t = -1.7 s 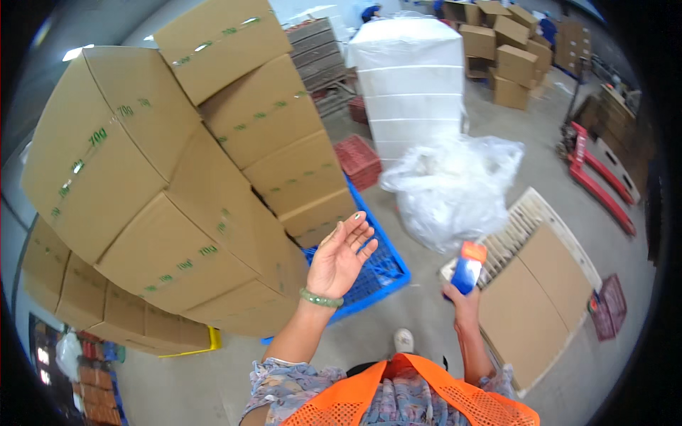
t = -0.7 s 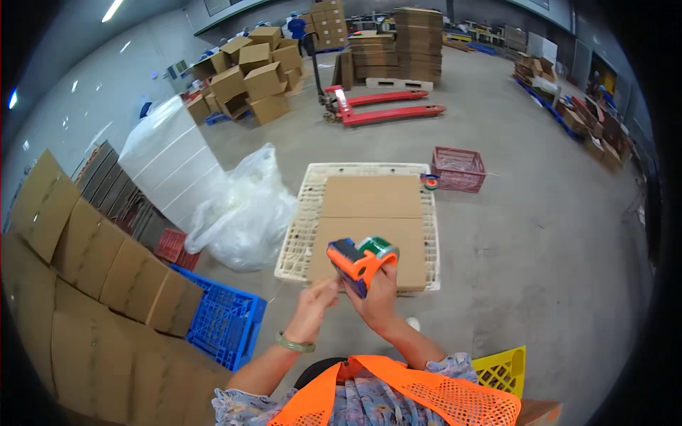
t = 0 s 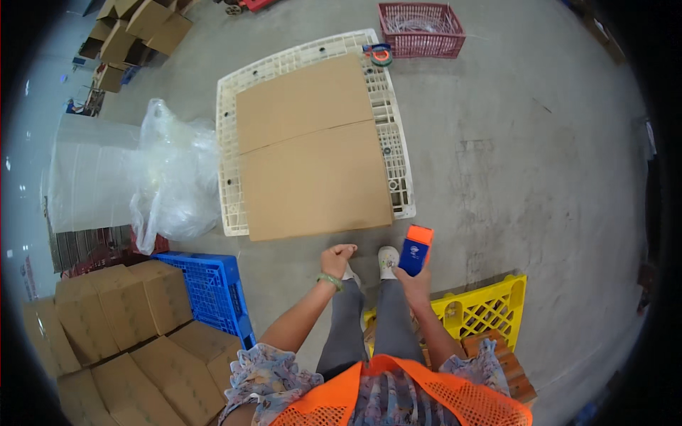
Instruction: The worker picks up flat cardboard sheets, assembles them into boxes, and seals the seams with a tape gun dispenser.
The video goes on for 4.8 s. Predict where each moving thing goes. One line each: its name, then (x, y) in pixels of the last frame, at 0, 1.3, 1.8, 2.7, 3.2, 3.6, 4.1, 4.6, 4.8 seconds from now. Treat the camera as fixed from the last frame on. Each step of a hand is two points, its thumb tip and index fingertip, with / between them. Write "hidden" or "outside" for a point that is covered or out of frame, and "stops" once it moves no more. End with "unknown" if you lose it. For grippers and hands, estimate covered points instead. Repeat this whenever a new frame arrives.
orange and blue tape gun: (416, 249) (402, 205) (387, 220) (260, 271) (305, 237) (351, 250) (356, 265) (247, 303) (221, 308)
brown cardboard carton: (311, 149) (317, 153) (295, 153) (236, 289) (273, 311) (290, 307) (299, 300) (243, 330) (235, 329)
left hand: (354, 245)/(358, 246) (342, 231)/(322, 213) (361, 214)/(373, 207) (312, 354)/(307, 350) (290, 351)/(276, 341) (247, 327)/(242, 325) (234, 339)/(234, 334) (220, 337)/(226, 329) (218, 339)/(224, 330)
right hand: (398, 268)/(405, 263) (389, 217)/(395, 218) (377, 231)/(378, 226) (272, 305)/(280, 275) (307, 256)/(319, 244) (343, 268)/(356, 251) (343, 282)/(355, 262) (250, 322)/(248, 313) (226, 330)/(227, 321)

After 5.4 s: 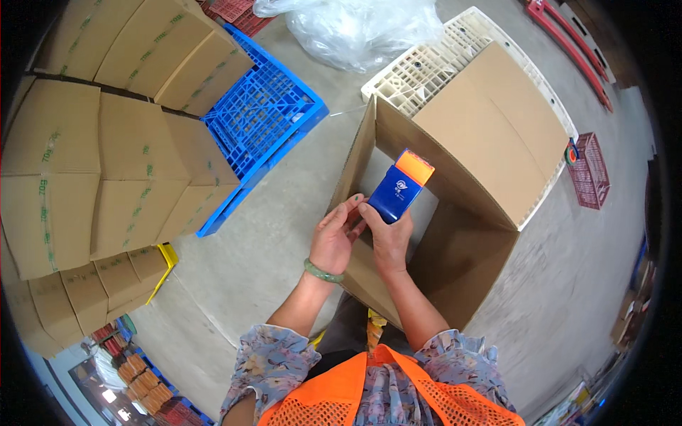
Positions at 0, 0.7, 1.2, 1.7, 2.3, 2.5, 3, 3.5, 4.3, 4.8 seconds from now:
orange and blue tape gun: (401, 186) (410, 195) (399, 219) (375, 206) (361, 181) (364, 196) (372, 192) (357, 207) (377, 212) (357, 193)
left hand: (340, 205)/(357, 198) (318, 220)/(326, 204) (317, 212)/(355, 207) (346, 226)/(352, 226) (326, 204)/(327, 190) (328, 204)/(333, 190) (327, 204)/(329, 191) (317, 201)/(327, 194) (316, 208)/(319, 195) (323, 204)/(321, 193)
right hand: (367, 204)/(377, 196) (376, 212)/(379, 208) (365, 223)/(372, 213) (361, 229)/(369, 209) (339, 194)/(361, 186) (333, 208)/(345, 199) (342, 204)/(370, 195) (324, 220)/(347, 205) (338, 228)/(368, 211) (328, 210)/(360, 198)

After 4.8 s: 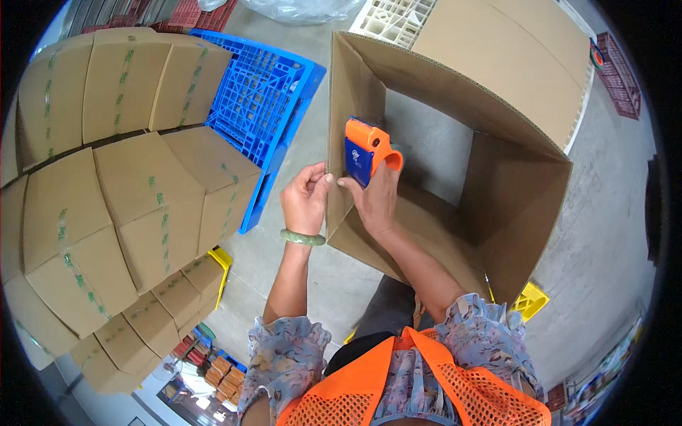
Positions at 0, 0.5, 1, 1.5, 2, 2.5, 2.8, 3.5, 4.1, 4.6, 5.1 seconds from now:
orange and blue tape gun: (368, 151) (358, 166) (589, 240) (491, 162) (578, 71) (454, 129) (458, 139) (409, 160) (501, 57) (494, 87) (537, 214)
brown cardboard carton: (445, 170) (441, 175) (449, 181) (450, 196) (432, 186) (424, 198) (428, 173) (449, 168) (438, 171) (438, 180) (438, 183)
left hand: (330, 176)/(324, 164) (334, 194)/(321, 170) (352, 163)/(328, 135) (385, 205)/(369, 179) (453, 207)/(418, 172) (418, 274)/(373, 265) (463, 169)/(434, 148) (493, 196)/(491, 176) (368, 120)/(368, 130) (368, 127)/(364, 129) (367, 134)/(362, 134)
right hand: (340, 180)/(374, 156) (331, 200)/(364, 165) (563, 235)/(566, 232) (472, 177)/(490, 164) (549, 95)/(564, 72) (450, 150)/(452, 126) (457, 160)/(453, 135) (428, 179)/(421, 176) (502, 84)/(496, 72) (489, 102)/(489, 98) (522, 205)/(520, 208)

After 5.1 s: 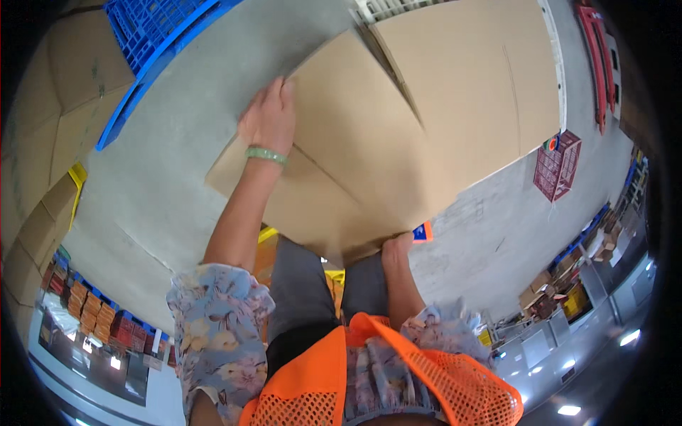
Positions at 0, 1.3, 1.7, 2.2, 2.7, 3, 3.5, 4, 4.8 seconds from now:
orange and blue tape gun: (421, 232) (350, 152) (341, 149) (314, 182) (304, 173) (339, 171) (354, 185) (363, 193) (348, 197)
brown cardboard carton: (330, 154) (345, 148) (345, 144) (329, 146) (333, 146) (333, 146) (333, 146) (342, 144) (333, 145)
left hand: (286, 86)/(279, 82) (323, 167)/(318, 136) (311, 162)/(311, 137) (288, 159)/(289, 168) (273, 144)/(272, 151) (229, 83)/(234, 88) (226, 52)/(226, 57) (289, 85)/(285, 91) (295, 72)/(302, 81)
right hand: (410, 218)/(405, 217) (342, 177)/(347, 155) (357, 170)/(347, 145) (329, 205)/(321, 170) (318, 204)/(315, 159) (348, 202)/(346, 174) (359, 216)/(362, 189) (365, 225)/(369, 196) (354, 223)/(358, 196)

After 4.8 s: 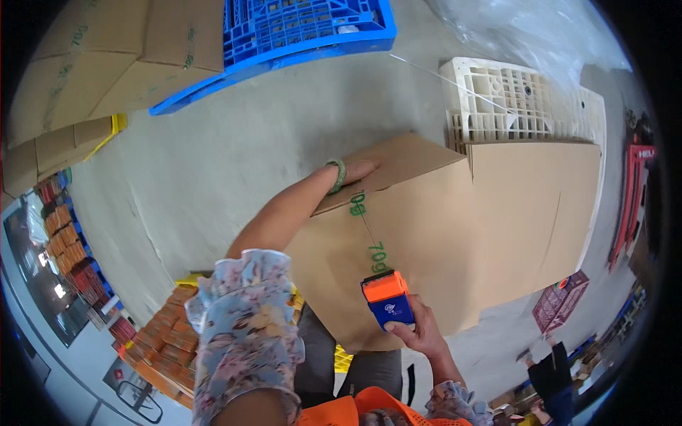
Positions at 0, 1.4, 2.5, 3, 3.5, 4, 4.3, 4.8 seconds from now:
orange and blue tape gun: (389, 300) (405, 366) (392, 313) (395, 317) (402, 331) (400, 322) (386, 318) (388, 325)
brown cardboard carton: (382, 236) (364, 257) (351, 223) (344, 216) (368, 225) (381, 229) (387, 228) (397, 248)
left hand: (386, 159)/(383, 166) (373, 175)/(378, 127) (352, 313)/(385, 309) (389, 333)/(412, 311) (359, 226)/(380, 189) (375, 341)/(411, 336) (394, 318)/(414, 308) (390, 315)/(411, 308)
right hand: (387, 326)/(397, 301) (402, 381)/(410, 365) (385, 325)/(391, 319) (383, 324)/(391, 319) (391, 334)/(398, 339) (393, 320)/(390, 316) (383, 319)/(379, 319) (388, 324)/(377, 324)

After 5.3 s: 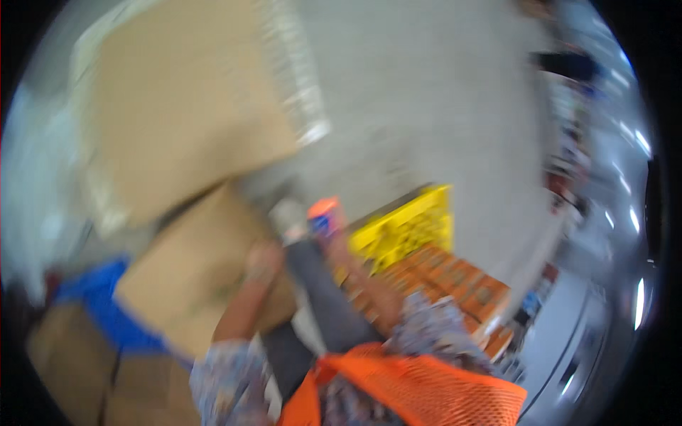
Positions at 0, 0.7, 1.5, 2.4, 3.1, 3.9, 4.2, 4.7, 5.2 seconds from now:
orange and blue tape gun: (326, 218) (317, 224) (299, 197) (307, 224) (86, 291) (277, 204) (328, 138) (312, 120) (304, 145)
brown cardboard carton: (208, 272) (200, 278) (204, 280) (214, 305) (106, 390) (97, 347) (100, 326) stops
flat brown cardboard sheet: (186, 101) (186, 101) (186, 101) (186, 101) (186, 101) (186, 101) (186, 101) (201, 69) (160, 228)
left hand: (286, 252)/(284, 254) (226, 271)/(193, 275) (160, 316)/(157, 319) (176, 331)/(187, 328) (183, 418)/(177, 410) (134, 368)/(123, 371) (201, 276)/(198, 278) (223, 170)/(231, 176) (265, 297)/(273, 286)
right hand: (329, 225)/(336, 212) (308, 236)/(305, 234) (284, 219)/(294, 212) (301, 232)/(299, 227) (97, 307)/(92, 292) (281, 222)/(285, 219) (344, 143)/(349, 138) (300, 129)/(307, 131) (284, 192)/(283, 171)

